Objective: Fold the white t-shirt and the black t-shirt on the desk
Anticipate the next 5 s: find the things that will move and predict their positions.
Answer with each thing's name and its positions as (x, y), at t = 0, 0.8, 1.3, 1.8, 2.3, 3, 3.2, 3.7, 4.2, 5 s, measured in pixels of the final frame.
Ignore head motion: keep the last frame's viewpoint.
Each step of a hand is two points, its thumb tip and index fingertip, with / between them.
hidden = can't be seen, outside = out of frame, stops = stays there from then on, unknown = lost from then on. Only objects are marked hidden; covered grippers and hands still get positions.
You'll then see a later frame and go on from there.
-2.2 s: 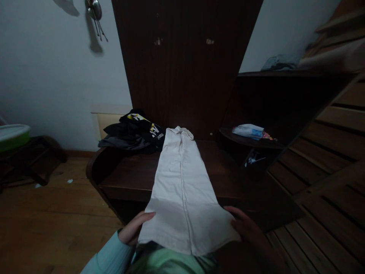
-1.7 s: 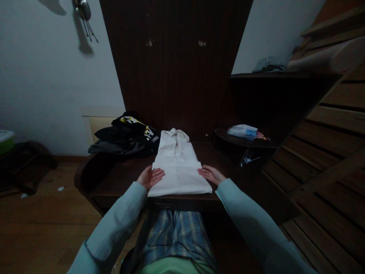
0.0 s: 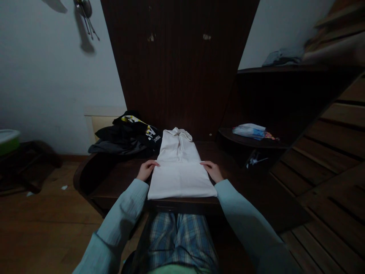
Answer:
left hand: (155, 166)/(157, 168) (155, 166)/(158, 162) (151, 195)/(150, 182) (153, 189)/(152, 183) (152, 190)/(154, 187) (153, 189)/(154, 188) (168, 173)/(170, 168) (174, 172)/(174, 164) stops
right hand: (204, 166)/(201, 165) (203, 166)/(201, 163) (213, 191)/(213, 194) (210, 188)/(216, 194) (212, 189)/(212, 189) (213, 187)/(213, 189) (197, 169)/(194, 166) (185, 175)/(186, 165) stops

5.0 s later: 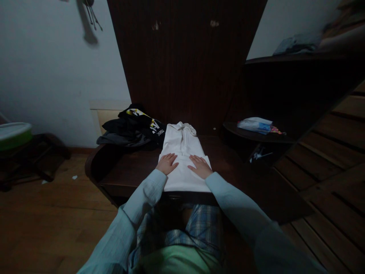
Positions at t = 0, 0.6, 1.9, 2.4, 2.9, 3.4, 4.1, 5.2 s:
white t-shirt: (184, 158) (184, 158) (184, 158) (184, 158) (184, 158) (184, 162) (184, 166) (188, 175)
left hand: (178, 163)/(177, 156) (177, 163)/(177, 156) (178, 163)/(177, 156) (177, 163)/(177, 156) (177, 163)/(177, 156) (177, 166)/(177, 158) (150, 200)/(164, 182) (163, 201)/(169, 191)
right hand: (188, 166)/(189, 158) (188, 166)/(189, 157) (188, 166)/(189, 157) (188, 166)/(189, 157) (188, 166)/(189, 158) (189, 168)/(189, 160) (216, 200)/(207, 186) (227, 199)/(216, 190)

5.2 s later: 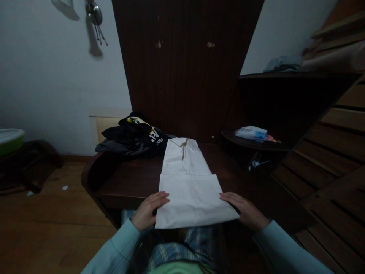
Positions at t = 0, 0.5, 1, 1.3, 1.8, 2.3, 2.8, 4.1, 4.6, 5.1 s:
white t-shirt: (189, 185) (198, 192) (200, 191) (196, 172) (196, 176) (197, 186) (196, 186) (195, 177) stops
left hand: (163, 214)/(170, 202) (172, 215)/(179, 210) (174, 200)/(175, 207) (172, 160)/(176, 166) (174, 181)/(173, 182) (172, 174)/(166, 172) (173, 178)/(174, 173) (175, 165)/(176, 159) (171, 160)/(165, 154) (172, 179)/(169, 172)
right hand: (230, 210)/(218, 200) (241, 212)/(231, 204) unknown

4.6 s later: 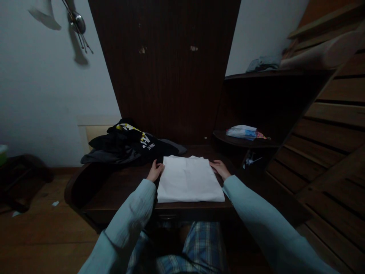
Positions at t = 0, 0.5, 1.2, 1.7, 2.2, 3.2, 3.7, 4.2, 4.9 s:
white t-shirt: (189, 180) (189, 178) (189, 179) (189, 180) (189, 181) (201, 164) (201, 181) (181, 188) (185, 185)
left hand: (164, 164)/(158, 158) (164, 185)/(161, 177) (164, 188)/(165, 182) (162, 189)/(163, 185) (171, 211)/(174, 189) (164, 152)/(165, 150) (173, 172)/(172, 171) (160, 199)/(164, 214) (157, 206)/(158, 205)
right hand: (209, 163)/(213, 161) (216, 186)/(216, 178) (214, 191)/(213, 184) (220, 190)/(219, 186) (213, 210)/(205, 192) (229, 137)/(230, 132) (208, 147)/(205, 145) (171, 155)/(167, 148) (203, 164)/(206, 166)

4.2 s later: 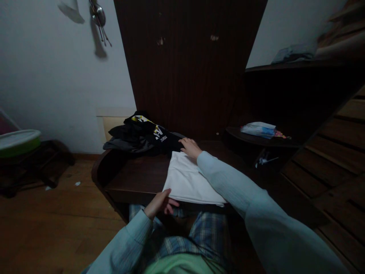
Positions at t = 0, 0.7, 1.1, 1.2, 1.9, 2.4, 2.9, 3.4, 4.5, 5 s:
white t-shirt: (192, 180) (195, 178) (193, 178) (193, 178) (190, 177) (189, 173) stops
left hand: (172, 187)/(175, 201) (170, 193)/(170, 192) (165, 183)/(164, 183) (168, 182)/(166, 174) (202, 215)/(203, 199) (159, 183)/(158, 184) (161, 187)/(157, 191) (160, 186)/(158, 190) (166, 179)/(167, 179) (164, 173)/(160, 180)
right hand: (183, 149)/(179, 142) (213, 159)/(217, 162) (213, 163)/(217, 166) (212, 166)/(216, 172) (195, 159)/(190, 158) (206, 156)/(205, 153) (219, 187)/(224, 196) (216, 186)/(218, 191) (218, 185)/(215, 184) (216, 178)/(215, 181)

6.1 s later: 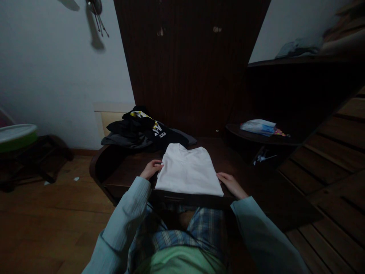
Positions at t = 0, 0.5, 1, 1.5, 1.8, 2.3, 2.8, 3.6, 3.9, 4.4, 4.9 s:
left hand: (165, 166)/(161, 163) (161, 175)/(160, 170) (163, 182)/(163, 168) (160, 180)/(163, 169) (159, 180)/(163, 168) (158, 176)/(159, 165) (157, 174)/(155, 170) (162, 171)/(162, 175) (161, 169)/(161, 175) (162, 169)/(160, 173) (158, 168)/(156, 172)
right hand: (216, 175)/(214, 179) (215, 183)/(213, 180) (216, 185)/(212, 178) (215, 180)/(210, 174) (216, 176)/(213, 170) (215, 177)/(215, 171) (217, 175)/(220, 173) (214, 171)/(213, 176) (215, 170)/(214, 177) (213, 172)/(215, 175) (216, 170)/(219, 173)

